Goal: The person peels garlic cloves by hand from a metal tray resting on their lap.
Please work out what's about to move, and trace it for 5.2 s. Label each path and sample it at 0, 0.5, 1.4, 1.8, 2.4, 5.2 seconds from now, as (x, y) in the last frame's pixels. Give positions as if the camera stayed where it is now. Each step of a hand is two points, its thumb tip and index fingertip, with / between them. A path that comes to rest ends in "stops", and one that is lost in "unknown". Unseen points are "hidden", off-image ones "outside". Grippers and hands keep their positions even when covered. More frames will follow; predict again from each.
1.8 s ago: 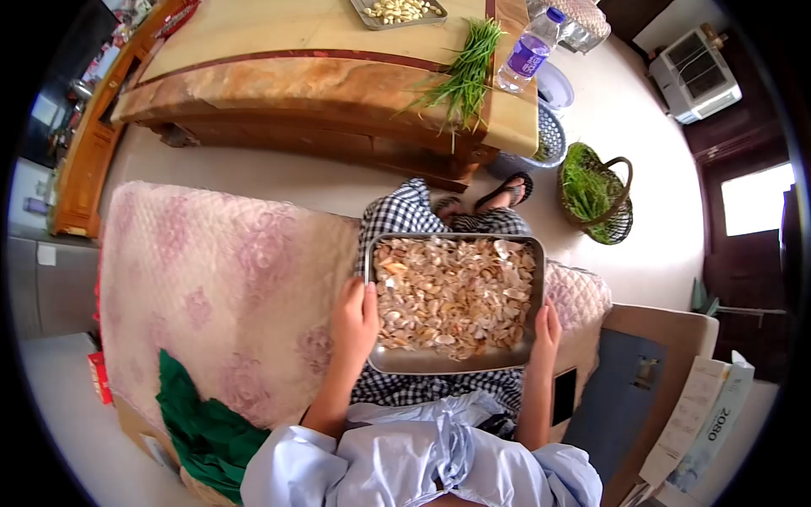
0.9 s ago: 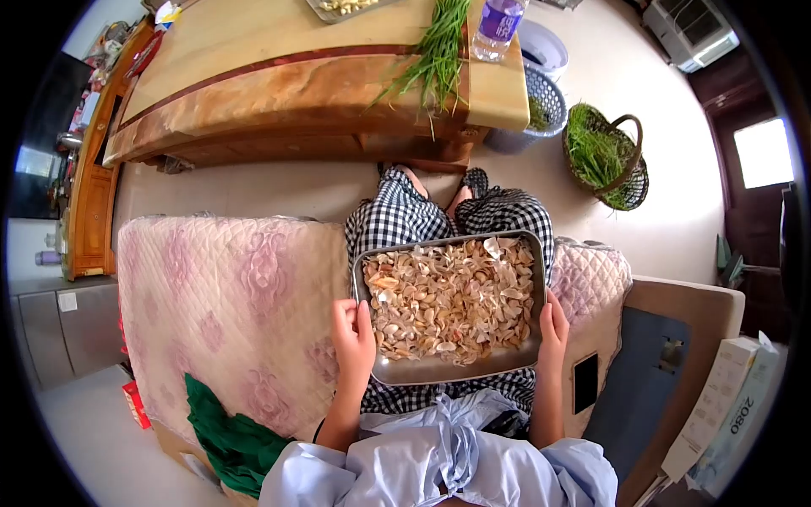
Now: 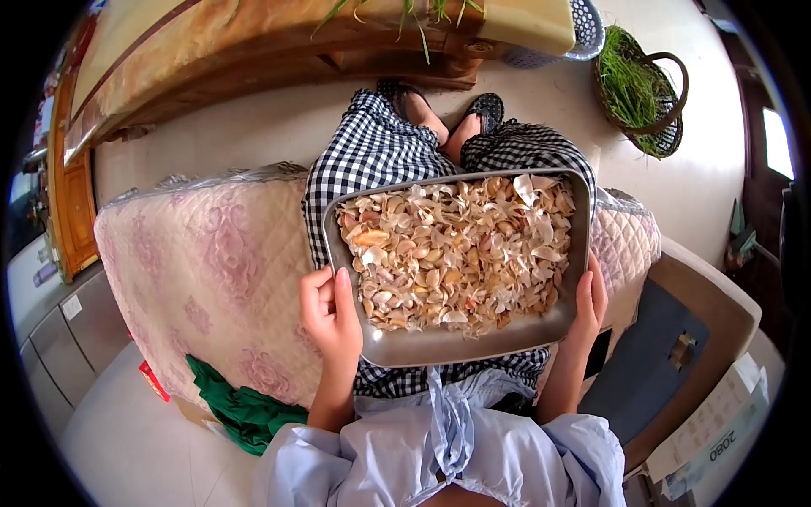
metal tray of garlic cloves and skins: (459, 265) (458, 287) stops
left hand: (340, 273)/(334, 271) (347, 270)/(342, 267) (447, 297)/(446, 289) (434, 298)/(431, 292) (429, 289)/(427, 276) unknown
right hand: (588, 269)/(582, 245) (577, 296)/(575, 265) (487, 304)/(492, 286) (483, 304)/(489, 295) (508, 299)/(506, 289) unknown

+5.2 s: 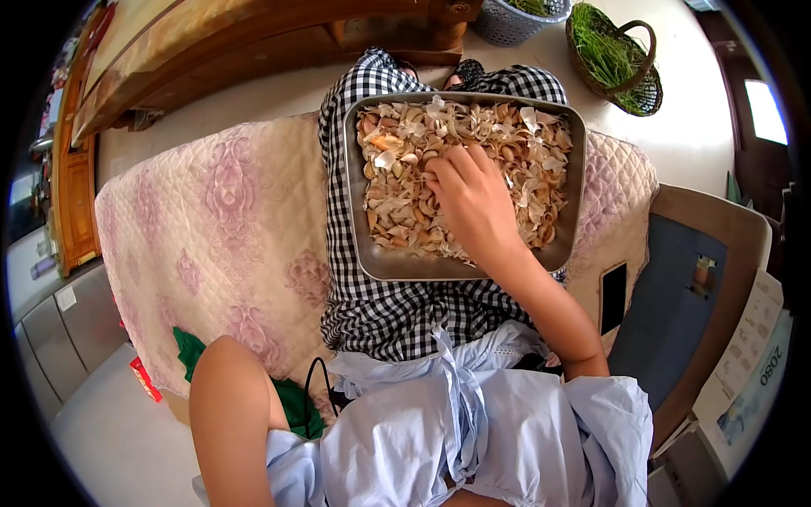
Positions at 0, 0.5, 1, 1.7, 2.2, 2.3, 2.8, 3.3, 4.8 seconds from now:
garlic clove: hidden hidden (513, 231) (493, 240) (469, 239) (466, 242) (468, 268) (464, 273) hidden

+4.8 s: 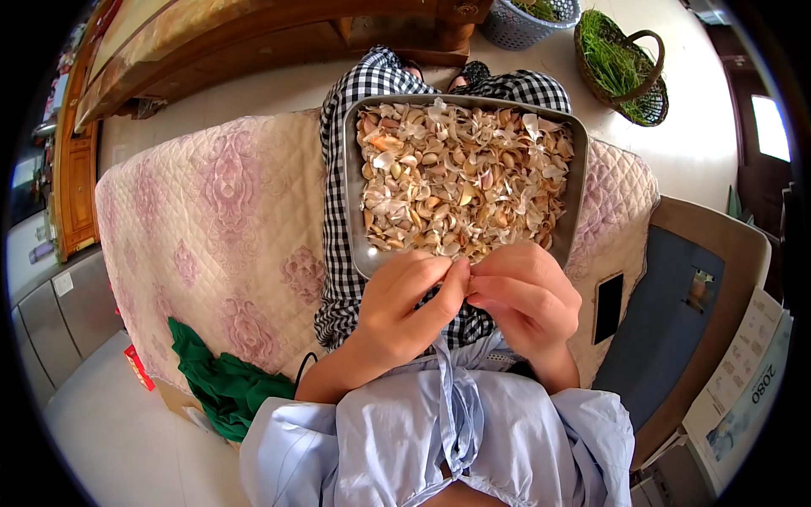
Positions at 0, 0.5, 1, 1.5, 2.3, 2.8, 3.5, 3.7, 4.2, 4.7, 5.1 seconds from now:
garlic clove: hidden hidden (468, 281) (475, 295) (475, 291) (481, 288) (479, 301) (481, 309) (467, 300) (479, 319) (482, 314)
left hand: (460, 283)/(469, 262) (460, 292)/(473, 261) (464, 285)/(469, 257) (473, 307)/(482, 274) (468, 292)/(472, 272) (476, 295)/(485, 273) (479, 322)/(473, 282) (480, 318)/(485, 290) (468, 318)/(474, 289) (478, 329)/(484, 303) (479, 327)/(482, 302)
right hand: (469, 300)/(485, 272) (479, 287)/(493, 269) (494, 269)/(508, 247) (475, 305)/(499, 275) (471, 300)/(496, 275) (472, 296)/(498, 280) (466, 315)/(492, 292) (469, 317)/(498, 294) (469, 316)/(492, 300) (471, 317)/(496, 297) (469, 309)/(497, 294)

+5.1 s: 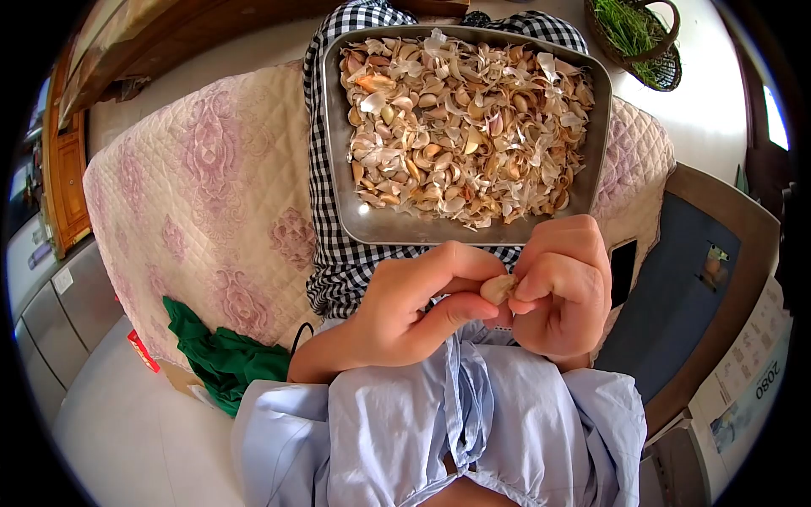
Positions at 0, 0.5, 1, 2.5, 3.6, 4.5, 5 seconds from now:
garlic clove: (497, 289) (443, 251) (474, 275) hidden (528, 295) (545, 298) (539, 303)
left hand: (492, 305)/(496, 273) (434, 273)/(461, 240) (464, 296)/(492, 264) (481, 244)/(483, 229) (482, 260)/(494, 252) (523, 319)/(536, 292) (510, 288)/(506, 270)
right hand: (480, 281)/(518, 264) (492, 286)/(516, 269) (496, 277)/(514, 243) (501, 220)/(509, 217) (530, 305)/(533, 250) (531, 320)/(565, 269) (526, 320)/(566, 268)

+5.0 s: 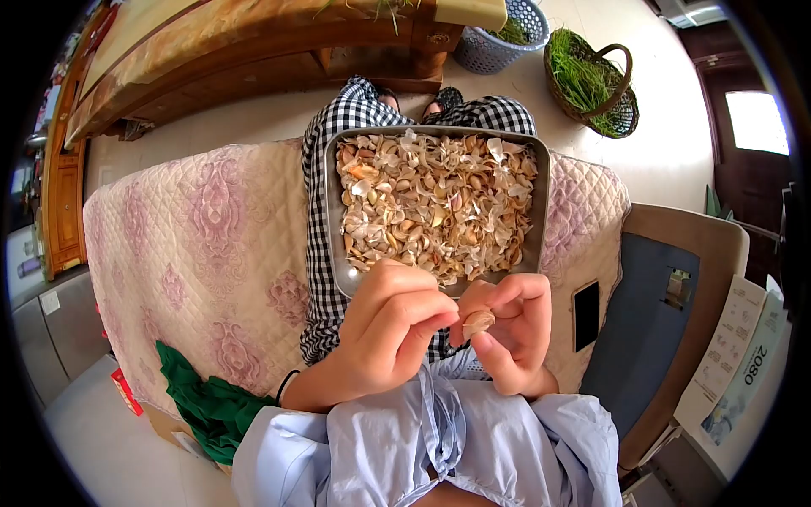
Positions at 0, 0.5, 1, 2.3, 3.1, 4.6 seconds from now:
garlic clove: (478, 322) (472, 319) (467, 320) (477, 292) (463, 304) (464, 324)
left hand: (456, 313)/(449, 298) (462, 313)/(457, 304) (429, 263)/(430, 254) (461, 299)/(461, 279) (457, 312)/(452, 308) (459, 327)/(465, 296)
right hand: (472, 336)/(492, 296) (465, 332)/(485, 289) (462, 336)/(478, 289) (463, 295)/(484, 278) (457, 307)/(471, 290) (467, 325)/(461, 293)

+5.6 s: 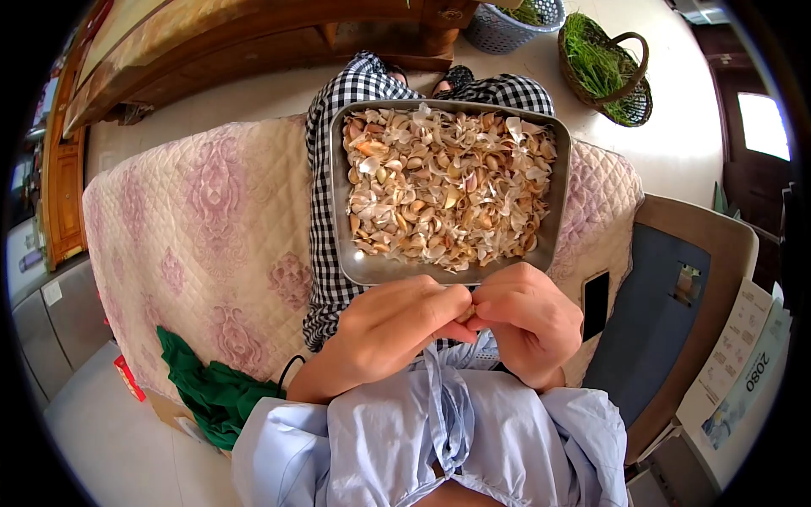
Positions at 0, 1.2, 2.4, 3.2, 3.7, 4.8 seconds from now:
garlic clove: (468, 313) (469, 324) (476, 333) (479, 328) (475, 328) (494, 318)
left hand: (475, 331)/(465, 291) (477, 334)/(469, 300) (490, 375)/(476, 309) (480, 323)/(494, 304) (479, 343)/(482, 308) (473, 328)/(493, 300)
right hand: (468, 314)/(481, 296) (474, 317)/(481, 316) (464, 342)/(488, 320) (500, 278)/(523, 252) (466, 341)/(489, 300) (489, 337)/(488, 288)

